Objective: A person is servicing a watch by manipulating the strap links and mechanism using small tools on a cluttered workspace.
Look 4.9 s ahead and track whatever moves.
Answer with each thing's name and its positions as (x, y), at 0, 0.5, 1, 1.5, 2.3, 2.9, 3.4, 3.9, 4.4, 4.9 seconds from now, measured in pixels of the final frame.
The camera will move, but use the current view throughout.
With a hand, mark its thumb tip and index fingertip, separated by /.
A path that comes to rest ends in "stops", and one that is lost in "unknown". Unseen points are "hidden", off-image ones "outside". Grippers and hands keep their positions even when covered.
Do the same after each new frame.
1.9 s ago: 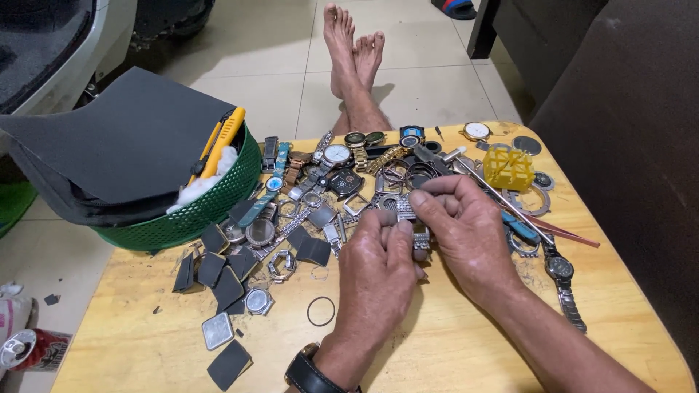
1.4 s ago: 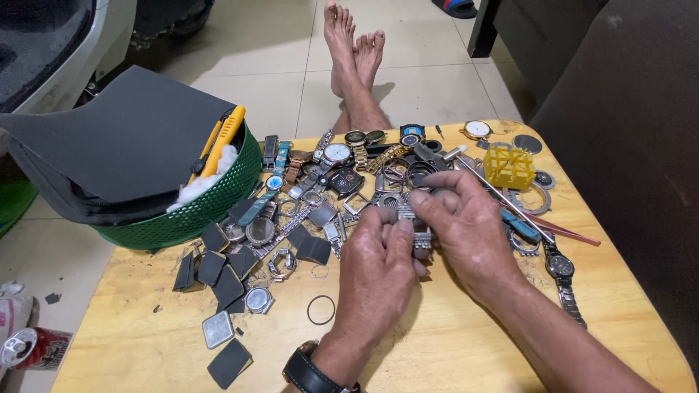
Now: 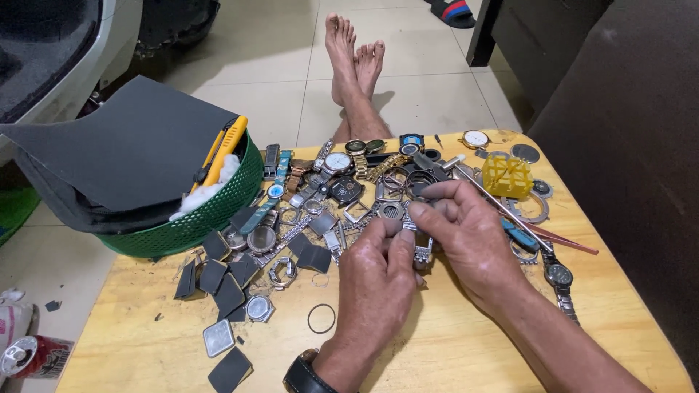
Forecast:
silver metal-link watch: (419, 238) (427, 248) (422, 246) (418, 240) (419, 244) (401, 238) (396, 236) (406, 231) (407, 241) (412, 235)
small dark sandpaper piece: (423, 226) (426, 233) (426, 237) (424, 231) (419, 231) (408, 227) (408, 232) (424, 215) (410, 227) (413, 218)
left hand: (412, 240)/(416, 239) (420, 248)/(425, 244) (413, 248)/(402, 220) (415, 249)/(396, 211) (416, 252)/(393, 207) (397, 247)/(392, 215) (392, 245)/(396, 216) (398, 244)/(394, 210) (398, 247)/(393, 207) (409, 237)/(393, 207)
right hand: (418, 213)/(420, 193) (416, 215)/(410, 204) (417, 216)/(416, 199) (417, 212)/(417, 199) (415, 213)/(418, 197) (414, 217)/(422, 202) (413, 224)/(405, 214) (432, 206)/(433, 192) (416, 218)/(416, 208) (421, 218)/(418, 202)

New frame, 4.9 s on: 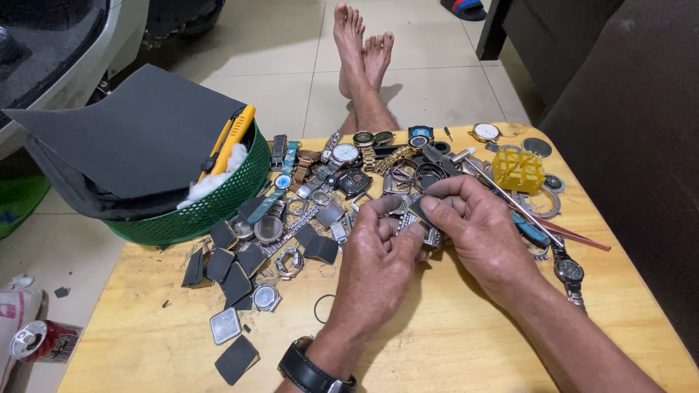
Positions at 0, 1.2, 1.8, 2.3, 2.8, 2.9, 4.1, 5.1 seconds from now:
small dark sandpaper piece: (421, 211) (415, 224) (412, 219) (416, 221) (417, 219) (416, 220) (430, 210) (429, 207)
left hand: (417, 229)/(400, 199) (394, 225)/(376, 195) (398, 224)/(384, 198) (398, 223)/(390, 202) (404, 222)/(393, 203) (402, 222)/(393, 203) (411, 224)/(408, 207) (406, 218)/(396, 215)
right hand: (429, 211)/(427, 195) (421, 223)/(410, 196) (418, 216)/(409, 200) (417, 216)/(412, 193) (419, 210)/(419, 196) (419, 210)/(421, 192) (434, 202)/(427, 193) (435, 202)/(434, 186)

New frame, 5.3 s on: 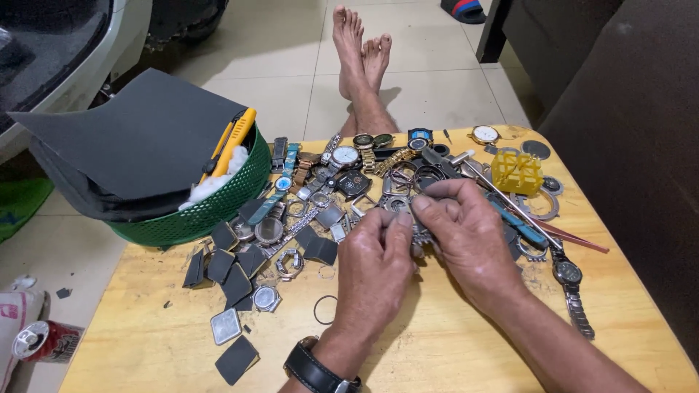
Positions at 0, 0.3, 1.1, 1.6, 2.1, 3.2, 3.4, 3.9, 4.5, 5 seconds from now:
silver metal-link watch: (419, 229) (423, 232) (422, 237) (432, 242) (432, 244) (418, 230) (423, 235) (427, 242) (418, 223) (424, 234)
left hand: (408, 225)/(411, 236) (412, 227)/(419, 239) (414, 232)/(422, 233) (423, 243)/(434, 226) (424, 243)/(430, 230) (410, 235)/(410, 219) (415, 237)/(418, 225) (415, 236)/(409, 205) (406, 227)/(378, 196) (407, 229)/(393, 200)

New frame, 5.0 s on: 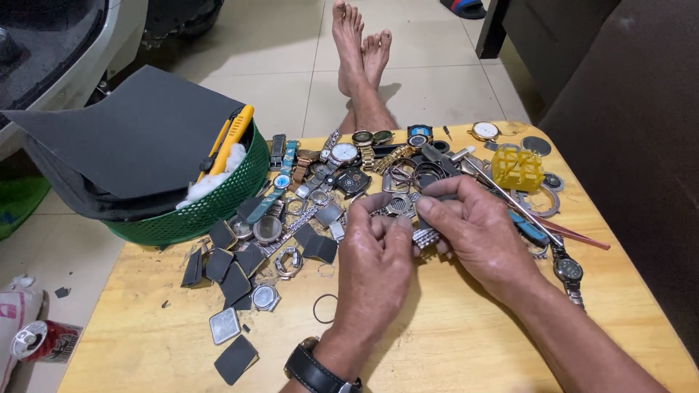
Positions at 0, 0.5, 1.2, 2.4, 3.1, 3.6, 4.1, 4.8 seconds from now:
silver metal-link watch: (423, 230) (422, 232) (429, 236) (419, 226) (431, 240) (434, 237) (434, 240) (423, 225)
left hand: (406, 226)/(391, 197) (402, 231)/(394, 201) (408, 231)/(403, 207) (414, 236)/(399, 197) (423, 241)/(426, 236) (433, 245)/(432, 238) (429, 247)/(430, 238) (421, 238)/(416, 233)
right hand: (427, 210)/(423, 194) (427, 212)/(424, 192) (427, 202)/(424, 196) (427, 210)/(425, 188) (425, 212)/(429, 187) (428, 203)/(434, 193) (422, 211)/(428, 190) (429, 205)/(436, 183)

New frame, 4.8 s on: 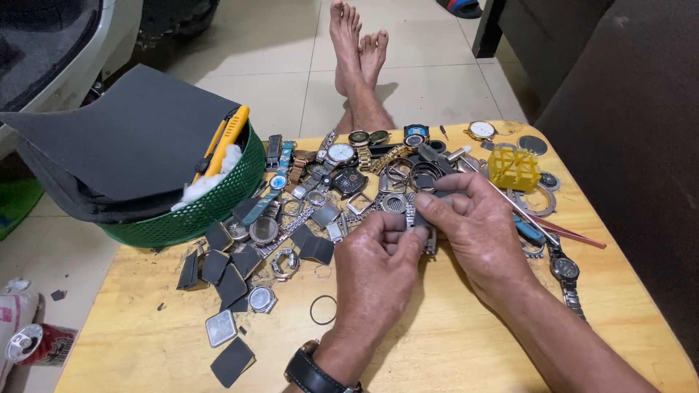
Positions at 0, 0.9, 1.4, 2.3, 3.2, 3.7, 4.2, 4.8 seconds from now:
silver metal-link watch: (421, 225) (431, 233) (428, 233) (422, 239) (416, 238) (414, 230) (411, 226) (409, 222)
small dark sandpaper piece: (424, 215) (429, 203) (429, 206) (426, 229) (423, 229) (424, 221) (427, 231) (426, 222)
left hand: (419, 238)/(414, 233) (430, 242)/(430, 232) (419, 236)/(422, 231) (413, 240)/(405, 217) (406, 234)/(390, 207) (402, 231)/(396, 210) (403, 231)/(402, 222) (403, 228)/(394, 206)
right hand: (426, 204)/(433, 183) (434, 195)/(439, 187) (435, 198)/(439, 188) (424, 214)/(424, 185) (423, 215)/(416, 188) (425, 209)/(426, 197) (424, 218)/(419, 191) (426, 210)/(425, 189)

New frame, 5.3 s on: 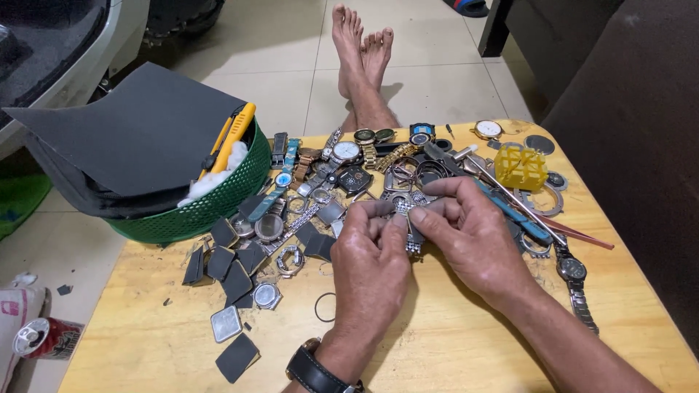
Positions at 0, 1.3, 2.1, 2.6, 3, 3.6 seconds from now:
silver metal-link watch: (411, 229) (402, 218) (405, 217) (412, 230) (419, 226) (424, 233)
small dark sandpaper piece: (417, 229) (408, 246) (410, 239) (418, 225) (423, 215) (419, 220)
left hand: (401, 224)/(393, 208) (390, 223)/(392, 205) (394, 224)/(398, 210) (397, 221)/(398, 200) (412, 232)/(407, 206) (417, 236)/(429, 235)
right hand: (419, 219)/(425, 190) (411, 237)/(407, 206) (414, 230)/(415, 205) (424, 213)/(427, 188) (431, 206)/(429, 188) (423, 209)/(422, 195)

